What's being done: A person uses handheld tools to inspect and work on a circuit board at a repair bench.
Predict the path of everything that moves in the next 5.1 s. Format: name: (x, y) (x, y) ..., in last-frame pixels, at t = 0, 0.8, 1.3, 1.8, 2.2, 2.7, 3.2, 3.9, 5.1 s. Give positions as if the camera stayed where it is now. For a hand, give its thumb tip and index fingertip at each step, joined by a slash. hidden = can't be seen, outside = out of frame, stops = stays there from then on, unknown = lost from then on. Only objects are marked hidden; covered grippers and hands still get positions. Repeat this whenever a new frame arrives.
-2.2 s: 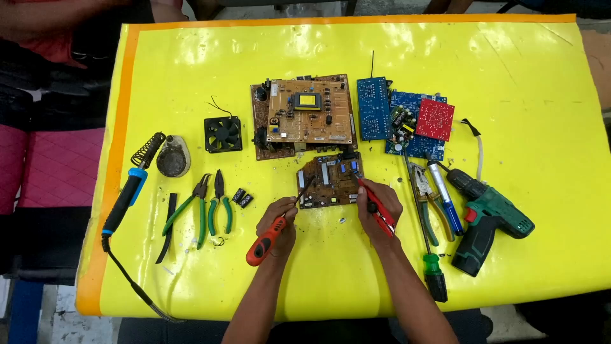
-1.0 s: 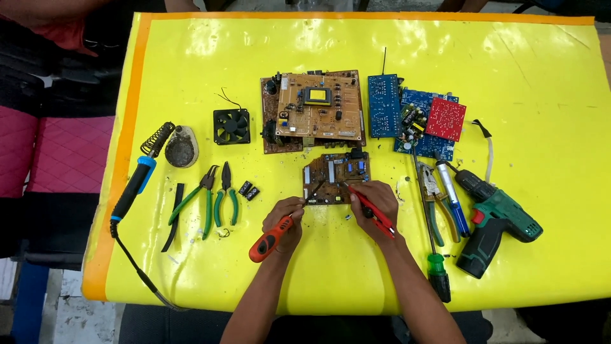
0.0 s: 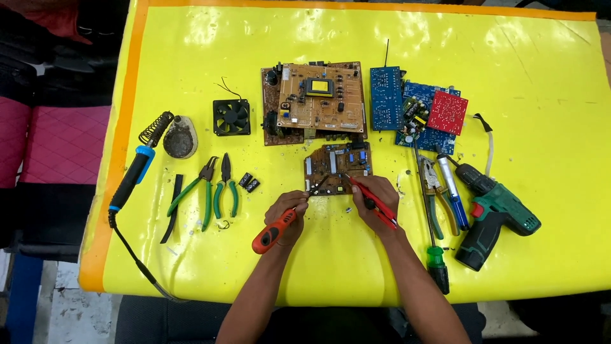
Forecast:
red-handled screwdriver: (281, 224) (280, 225) (281, 223) (290, 226) (269, 213) (294, 231) (296, 228) (293, 224) (289, 222)
left hand: (307, 204)/(304, 203) (304, 203)/(303, 202) (307, 200)/(302, 197) (319, 197)/(314, 192) (304, 197)/(308, 196) (318, 199)/(318, 196) (318, 196)/(317, 194) (315, 192)/(315, 191) (311, 190)/(313, 189)

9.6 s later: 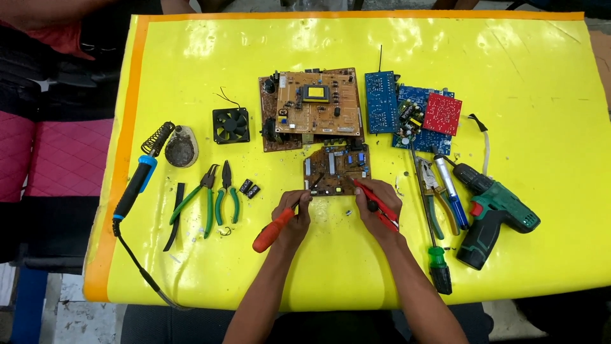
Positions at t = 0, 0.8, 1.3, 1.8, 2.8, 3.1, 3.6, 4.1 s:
red-handled screwdriver: (281, 222) (279, 223) (276, 221) (275, 220) (280, 214) (282, 211) (278, 206) (277, 206)
red utility knife: (377, 204) (389, 215) (394, 202) (393, 207) (385, 167) (381, 172) (381, 176) (389, 199)
left hand: (304, 195)/(308, 196) (303, 197)/(307, 195) (300, 195)/(304, 194) (299, 193)/(303, 194) (301, 187)/(304, 185) (302, 185)/(306, 183) stops
right hand: (358, 189)/(358, 182) (371, 195)/(373, 189) (379, 186)/(380, 178) (376, 189)/(377, 183) (366, 158)/(362, 153) (362, 163)/(361, 156) (363, 167)/(363, 158) (374, 181)/(374, 173)

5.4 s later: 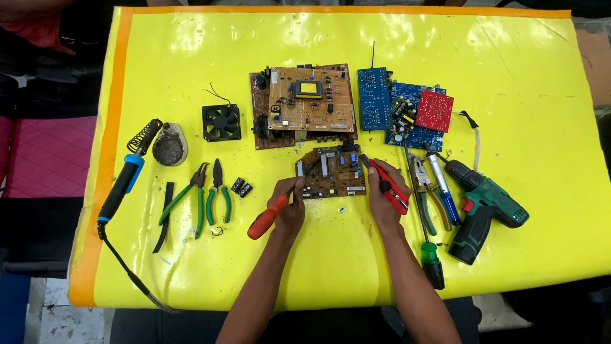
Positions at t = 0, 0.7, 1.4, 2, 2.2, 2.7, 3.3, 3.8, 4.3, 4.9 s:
red utility knife: (388, 185) (363, 199) (363, 200) (367, 200) (366, 199) (371, 202) (369, 202) (366, 202) (373, 204) (374, 206)
left hand: (299, 183)/(303, 180) (299, 185)/(302, 184) (296, 186)/(300, 187) (295, 188)/(299, 191) (292, 189)/(297, 192) (293, 189)/(298, 191) (295, 188)/(301, 193) (300, 191)/(305, 195) stops
right hand: (373, 169)/(375, 160) (345, 184)/(347, 177) (345, 187)/(347, 180) (348, 186)/(348, 178) (347, 185)/(348, 177) (352, 184)/(353, 177) (350, 186)/(350, 181) (348, 188)/(347, 181) (353, 185)/(353, 180) (352, 189)/(351, 185)

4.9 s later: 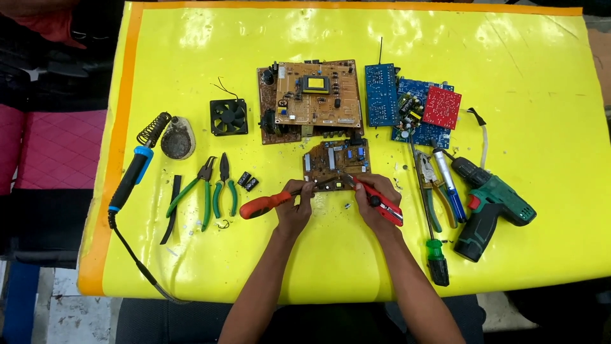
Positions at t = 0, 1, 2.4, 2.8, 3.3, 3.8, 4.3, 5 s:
red utility knife: (380, 202) (376, 194) (368, 177) (364, 173) (365, 171) (376, 174) (380, 175) (374, 176)
left hand: (307, 184)/(312, 190) (310, 183)/(313, 186) (310, 177)/(313, 175) (306, 176)/(311, 173) (306, 174)/(309, 170) stops
right hand: (358, 184)/(357, 180) (358, 177)/(360, 169) (351, 163)/(353, 153) (346, 163)/(349, 150) (348, 160)/(351, 148) (360, 161)/(362, 150) (363, 161)/(366, 150) (359, 163)/(362, 152)

